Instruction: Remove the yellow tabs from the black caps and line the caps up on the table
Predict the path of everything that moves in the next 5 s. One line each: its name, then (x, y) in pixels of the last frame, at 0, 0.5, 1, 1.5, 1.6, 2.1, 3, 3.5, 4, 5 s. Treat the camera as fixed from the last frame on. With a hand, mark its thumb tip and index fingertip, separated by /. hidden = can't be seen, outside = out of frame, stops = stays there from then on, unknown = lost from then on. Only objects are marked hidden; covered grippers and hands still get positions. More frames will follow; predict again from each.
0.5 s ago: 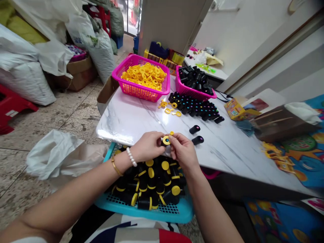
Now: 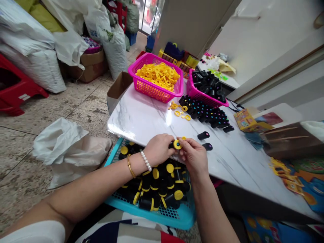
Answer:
black cap: (172, 144) (172, 145) (171, 145) (173, 145) (174, 146) (176, 146) (176, 160) (176, 168) (185, 181) hidden
yellow ring lid with tab: (177, 144) (176, 145) (177, 146) (178, 148) (179, 146) (179, 145) (180, 161) (181, 170) (189, 186) hidden
black cap: (208, 147) (208, 147) (208, 147) (208, 147) (208, 147) (208, 147) (208, 147) (208, 147) (208, 147) (187, 141)
left hand: (176, 149)/(173, 147) (176, 150)/(172, 147) (173, 149)/(174, 148) (180, 142)/(173, 150) (180, 140)/(174, 149) (180, 143)/(176, 145) (175, 152)/(172, 151) (173, 177)/(174, 168) (190, 120)/(187, 112) (181, 123)/(180, 120)
right hand: (180, 139)/(178, 140) (178, 140)/(178, 143) (179, 139)/(179, 143) (179, 139)/(179, 144) (179, 139)/(179, 144) (184, 134)/(178, 139) (180, 122)/(180, 125) (175, 170)/(174, 161) (183, 181)/(181, 179) (191, 148)/(190, 136)

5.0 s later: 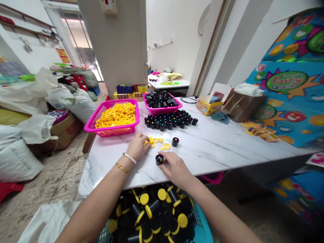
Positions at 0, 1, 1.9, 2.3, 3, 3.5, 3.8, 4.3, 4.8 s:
black cap: (159, 159) (158, 171) (156, 173) (156, 173) (156, 169) stops
yellow ring lid with tab: (147, 142) (164, 182) (159, 171) (159, 170) (158, 167) (160, 171) stops
left hand: (151, 144)/(150, 141) (160, 176)/(159, 168) (161, 177)/(157, 176) (162, 177)/(157, 176) (165, 174)/(157, 173) (166, 175)/(156, 171) (164, 172)/(155, 170) (162, 173)/(155, 170) (165, 176)/(155, 171)
right hand: (166, 163)/(159, 153) (168, 182)/(164, 182) (154, 164)/(161, 167) (154, 164)/(160, 166) (154, 168)/(158, 168) (158, 167)/(158, 165) (154, 173)/(158, 168) (154, 175)/(157, 166) (155, 166)/(160, 165)

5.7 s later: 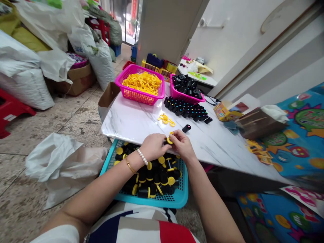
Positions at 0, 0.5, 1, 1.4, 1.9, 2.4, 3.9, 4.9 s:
black cap: (166, 142) (170, 146) (171, 143) (169, 143) (165, 156) (150, 153) hidden hidden
yellow ring lid with tab: (170, 140) (171, 142) (172, 140) (174, 141) (168, 154) (152, 150) hidden hidden
black cap: (186, 128) (186, 128) (186, 128) (186, 128) (186, 128) (187, 127) (158, 141) (161, 144)
left hand: (173, 144)/(166, 143) (173, 135)/(171, 142) (172, 142)/(175, 143) (176, 146)/(174, 145) (167, 155)/(165, 153) (156, 153)/(154, 148) (161, 145)/(159, 140) (163, 135)/(163, 139)
right hand: (170, 135)/(171, 137) (172, 134)/(171, 137) (175, 131)/(173, 135) (175, 135)/(173, 137) (170, 148)/(166, 150) (189, 128)/(189, 122) (160, 133)/(163, 134) (162, 137)/(163, 134)

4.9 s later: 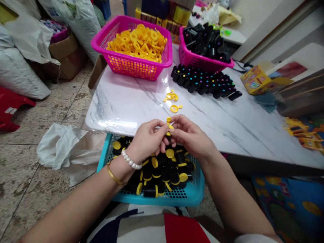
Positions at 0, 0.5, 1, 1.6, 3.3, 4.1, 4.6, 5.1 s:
left hand: (171, 126)/(171, 131) (174, 138)/(174, 136) (172, 137)/(168, 131) (171, 137)/(167, 131) unknown
right hand: (170, 130)/(170, 123) (170, 122)/(171, 124) (167, 128)/(169, 125) (168, 129)/(167, 128) (180, 169)/(173, 168) unknown

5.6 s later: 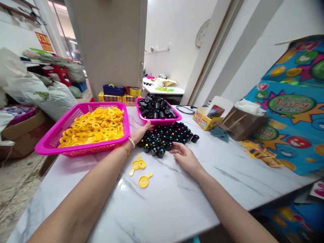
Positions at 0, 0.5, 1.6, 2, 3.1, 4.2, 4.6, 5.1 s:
bunch of black caps: (156, 143) (158, 152) (162, 161) (164, 162) (163, 169) stops
yellow ring lid with tab: (144, 182) (144, 182) (144, 182) (144, 182) (144, 182) (149, 234) (151, 231) outside
left hand: (149, 121)/(157, 128) (158, 130)/(163, 135) (161, 131)/(171, 142) (162, 134)/(172, 145) (152, 139)/(156, 143) outside/(154, 239) (143, 206)/(146, 198) (157, 196)/(151, 189)
right hand: (175, 155)/(171, 144) (176, 159)/(171, 150) (183, 158)/(177, 154) (181, 160)/(170, 151) (184, 165)/(173, 157) outside/(175, 229) outside/(148, 225) outside

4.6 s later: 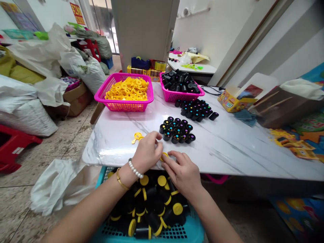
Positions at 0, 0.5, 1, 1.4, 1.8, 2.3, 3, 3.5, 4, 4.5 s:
yellow ring lid with tab: (165, 156) (177, 166) (163, 155) (163, 155) (163, 158) (163, 155) (163, 156) (166, 165) hidden hidden
black cap: hidden (167, 139) (159, 156) (159, 157) (159, 157) (160, 157) (159, 159) (161, 164) hidden hidden
yellow ring lid with tab: (140, 138) (140, 138) (140, 138) (140, 138) (140, 138) (140, 138) (140, 138) (140, 138) (165, 152) (169, 159)
left hand: (160, 144)/(163, 140) (171, 142)/(167, 136) (162, 159)/(162, 153) (161, 160)/(161, 155) (162, 150)/(160, 159) (166, 161)/(164, 156) (164, 161)/(166, 152) (149, 163)/(154, 145) (162, 150)/(164, 152) (168, 133)/(163, 126)
right hand: (166, 164)/(162, 155) (178, 168)/(174, 166) (162, 151)/(162, 146) (161, 149)/(163, 151) (161, 149)/(164, 152) (170, 147)/(167, 147) (162, 155)/(156, 153) (168, 164)/(162, 159) (165, 157)/(164, 145) (171, 159)/(168, 158)

